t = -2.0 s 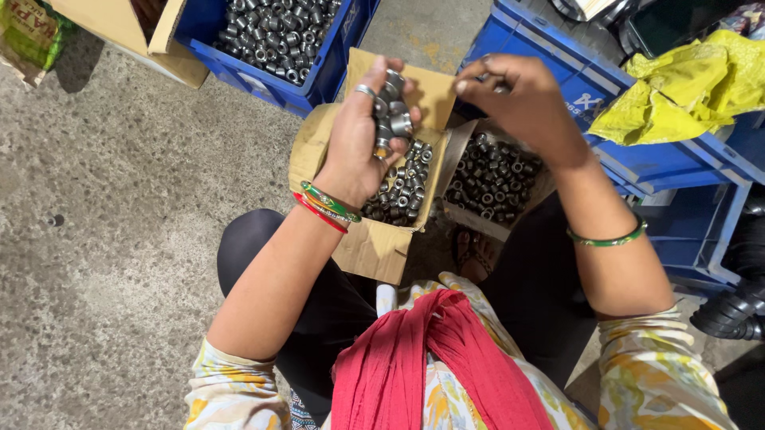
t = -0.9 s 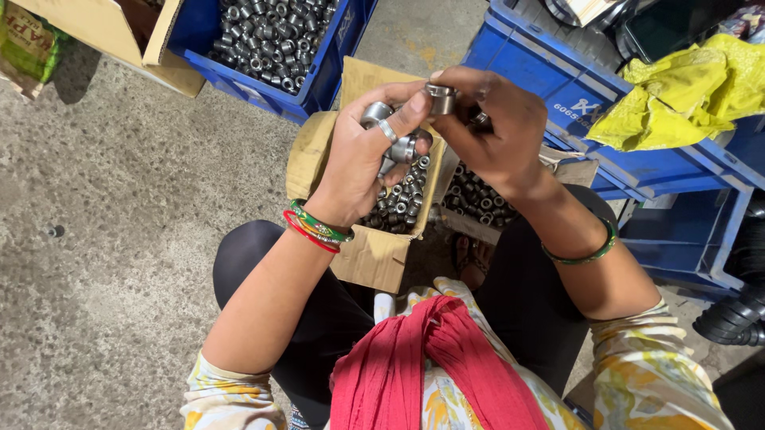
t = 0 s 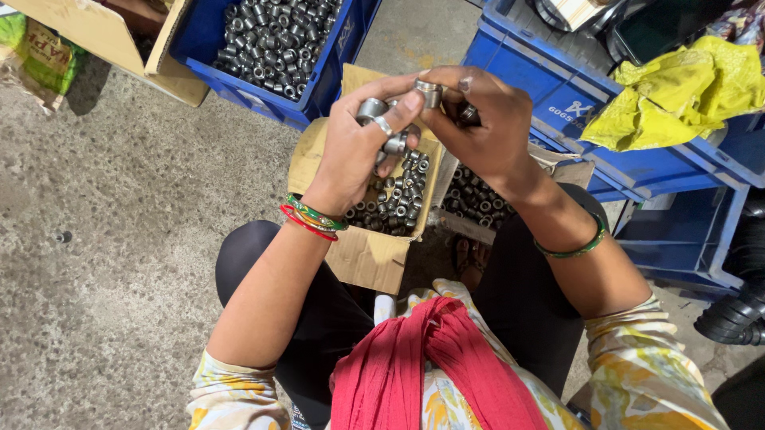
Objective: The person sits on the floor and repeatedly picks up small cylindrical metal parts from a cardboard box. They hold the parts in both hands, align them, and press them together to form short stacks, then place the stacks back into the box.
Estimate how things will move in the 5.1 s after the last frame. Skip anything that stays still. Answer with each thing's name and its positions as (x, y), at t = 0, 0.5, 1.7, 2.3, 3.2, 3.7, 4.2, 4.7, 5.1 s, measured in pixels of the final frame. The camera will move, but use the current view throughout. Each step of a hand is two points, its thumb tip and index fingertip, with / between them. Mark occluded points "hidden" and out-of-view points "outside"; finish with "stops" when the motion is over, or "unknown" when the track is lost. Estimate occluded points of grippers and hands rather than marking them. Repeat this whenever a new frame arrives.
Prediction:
steel bushing: (428, 94) (420, 94) (425, 95) (421, 95) (429, 99) (437, 91) (433, 89) (422, 90) (413, 89)
left hand: (415, 99)/(425, 83) (423, 101)/(419, 80) (414, 98)/(415, 85) (400, 92)/(409, 82) (405, 92)/(421, 83) (423, 114)/(428, 70) (411, 104)/(424, 64) (396, 84)/(420, 81) (382, 73)/(410, 97)
right hand: (422, 100)/(429, 77) (422, 99)/(424, 72) (419, 101)/(426, 78) (419, 106)/(423, 78) (423, 103)/(428, 81) (433, 90)/(457, 59) (426, 96)/(454, 67) (426, 100)/(448, 83) (418, 103)/(439, 77)

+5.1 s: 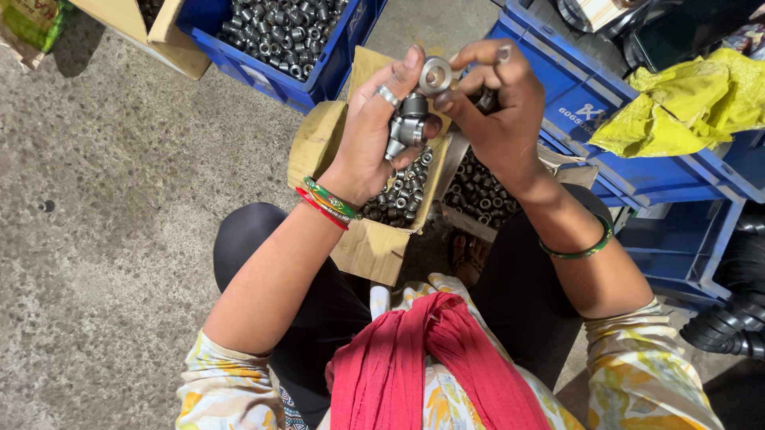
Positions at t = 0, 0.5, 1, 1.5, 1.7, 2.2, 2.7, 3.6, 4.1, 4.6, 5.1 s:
handful of small steel cylinders: (408, 124) (403, 123) (434, 147) (390, 114) (401, 125) (408, 137) (403, 141) (392, 109) (400, 132) (402, 134) (407, 139)
small bunch of steel cylinders: (485, 100) (474, 98) (381, 72) hidden hidden hidden hidden hidden hidden hidden hidden
steel bushing: (434, 75) (474, 53) (384, 55) hidden hidden hidden hidden hidden hidden hidden hidden
steel bushing: hidden hidden hidden (387, 68) (405, 88) (435, 87) (438, 96) (424, 77) (434, 86) stops
left hand: (405, 56)/(430, 83) (393, 57)/(413, 81) (410, 99)/(452, 94) (363, 49)/(403, 58) (385, 56)/(419, 91) (418, 76)/(432, 92) (417, 85)/(437, 96) (430, 87)/(427, 84) (409, 74)/(429, 92) (423, 82)/(437, 89) (415, 77)/(453, 105)
right hand: (436, 91)/(461, 65) (483, 53)/(457, 59) (383, 15)/(367, 40) outside (413, 63)/(393, 47) (428, 100)/(438, 68) (421, 99)/(437, 72) (417, 90)/(434, 66) (417, 94)/(435, 69) stops

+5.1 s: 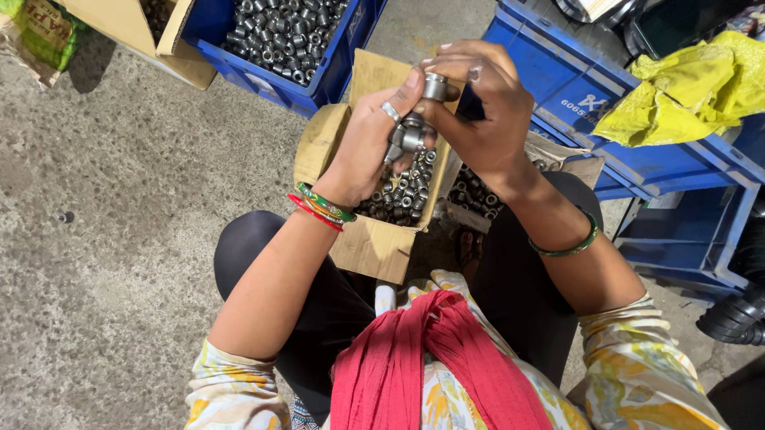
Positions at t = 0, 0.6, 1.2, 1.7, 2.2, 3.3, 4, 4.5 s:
handful of small steel cylinders: (406, 137) (406, 133) (416, 134) (409, 137) (408, 135) (406, 133) (401, 128) (385, 121)
steel bushing: (434, 87) (440, 88) (446, 94) (437, 88) (437, 86) (436, 71) (436, 76) (459, 57)
left hand: (410, 76)/(451, 101) (421, 76)/(438, 93) (430, 90)/(433, 118) (413, 74)/(441, 102) (413, 73)/(439, 90) (411, 78)/(439, 76) (400, 73)/(414, 95) (345, 50)/(407, 47)
right hand: (419, 95)/(433, 68) (423, 95)/(438, 68) (419, 99)/(437, 75) (426, 94)/(438, 69) (424, 96)/(440, 68) (425, 89)/(469, 48) (429, 95)/(482, 52) (461, 78)/(505, 17)

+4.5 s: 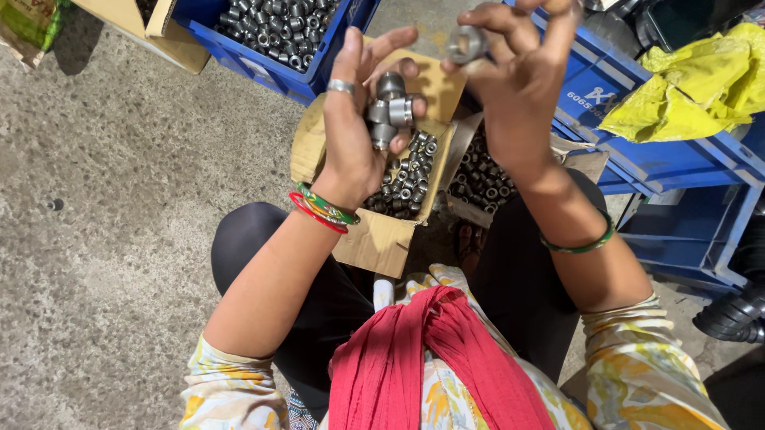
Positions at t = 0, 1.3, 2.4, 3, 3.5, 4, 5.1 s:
handful of small steel cylinders: (387, 112) (387, 118) (408, 127) (406, 127) (407, 137) (411, 131) (411, 124)
steel bushing: (466, 45) (459, 108) (486, 97) (481, 99) (481, 98) (488, 101) (484, 96)
steel bushing: (402, 112) (409, 108) (443, 76) (440, 79) (441, 73) (447, 81) (444, 74)
left hand: (346, 36)/(411, 34) (387, 76)/(419, 64) (420, 62)/(438, 95) (414, 71)/(433, 90) (443, 81)/(446, 72) (425, 67)/(442, 98) (421, 63)/(441, 78)
right hand: (467, 68)/(517, 3) (429, 133)/(410, 94) (432, 89)/(455, 61) (426, 88)/(449, 58) (431, 83)/(451, 58) stops

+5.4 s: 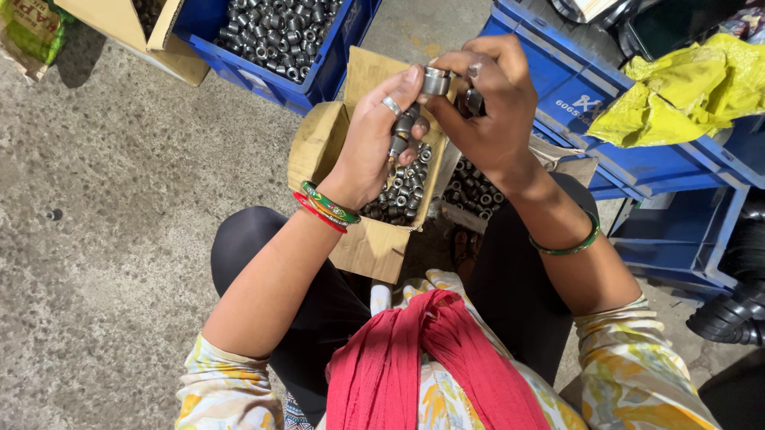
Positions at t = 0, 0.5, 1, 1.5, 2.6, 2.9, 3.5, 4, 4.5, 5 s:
steel bushing: (435, 81) (439, 82) (438, 82) (483, 62) (469, 78) (465, 82) (467, 90) (470, 96) (473, 94) (467, 104)
steel bushing: hidden hidden hidden (399, 102) (434, 77) (431, 69) (437, 75) (439, 81) (442, 82) (432, 81)
left hand: (411, 72)/(435, 88) (419, 77)/(432, 81) (420, 79)/(433, 87) (373, 52)/(418, 56) (417, 77)/(420, 73) (418, 79)/(420, 63) (417, 75)/(431, 64) (427, 83)/(430, 72) (421, 80)/(442, 81) (436, 91)/(435, 72)
right hand: (423, 90)/(442, 65) (422, 92)/(442, 65) (418, 91)/(440, 65) (513, 42)/(487, 41) (456, 62)/(435, 85) (436, 76)/(431, 74) (430, 84)/(441, 58) (434, 85)/(445, 64) (435, 86)/(449, 63) (426, 88)/(439, 65)

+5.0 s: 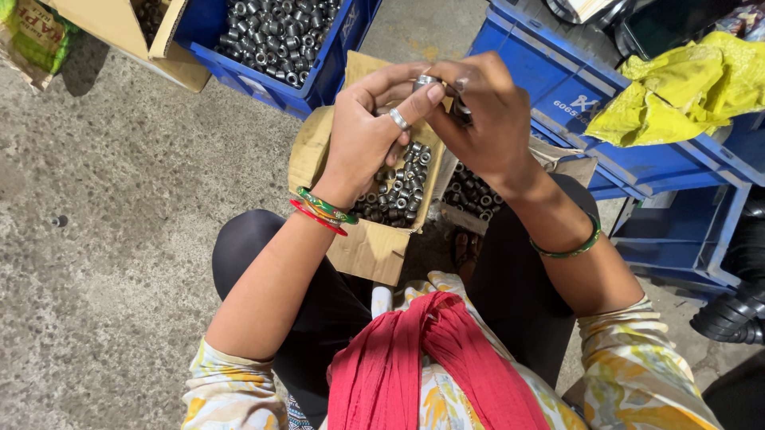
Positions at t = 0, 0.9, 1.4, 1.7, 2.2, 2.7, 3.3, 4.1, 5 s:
handful of small steel cylinders: (392, 137) (392, 136) (392, 143) (391, 142) (391, 141) (378, 117) (380, 121) (383, 127) (390, 132)
steel bushing: (463, 106) (466, 98) (466, 99) (464, 101) (473, 99) (466, 107) (464, 102) (484, 75) hidden
steel bushing: (428, 84) (435, 83) (436, 85) (434, 84) (438, 88) (431, 88) (425, 82) (452, 59) (442, 130)
left hand: (431, 94)/(431, 75) (418, 77)/(425, 67) (422, 84)/(425, 74) (425, 89)/(431, 72) (418, 81)/(439, 75) (432, 103)/(416, 71) (425, 92)/(420, 51) (380, 60)/(403, 41) (363, 47)/(393, 24)
right hand: (422, 91)/(434, 68) (430, 87)/(438, 65) (431, 92)/(440, 66) (425, 88)/(439, 67) (430, 90)/(445, 70) (423, 97)/(440, 75) (419, 98)/(433, 72) (456, 76)/(450, 58) (407, 124)/(397, 99)

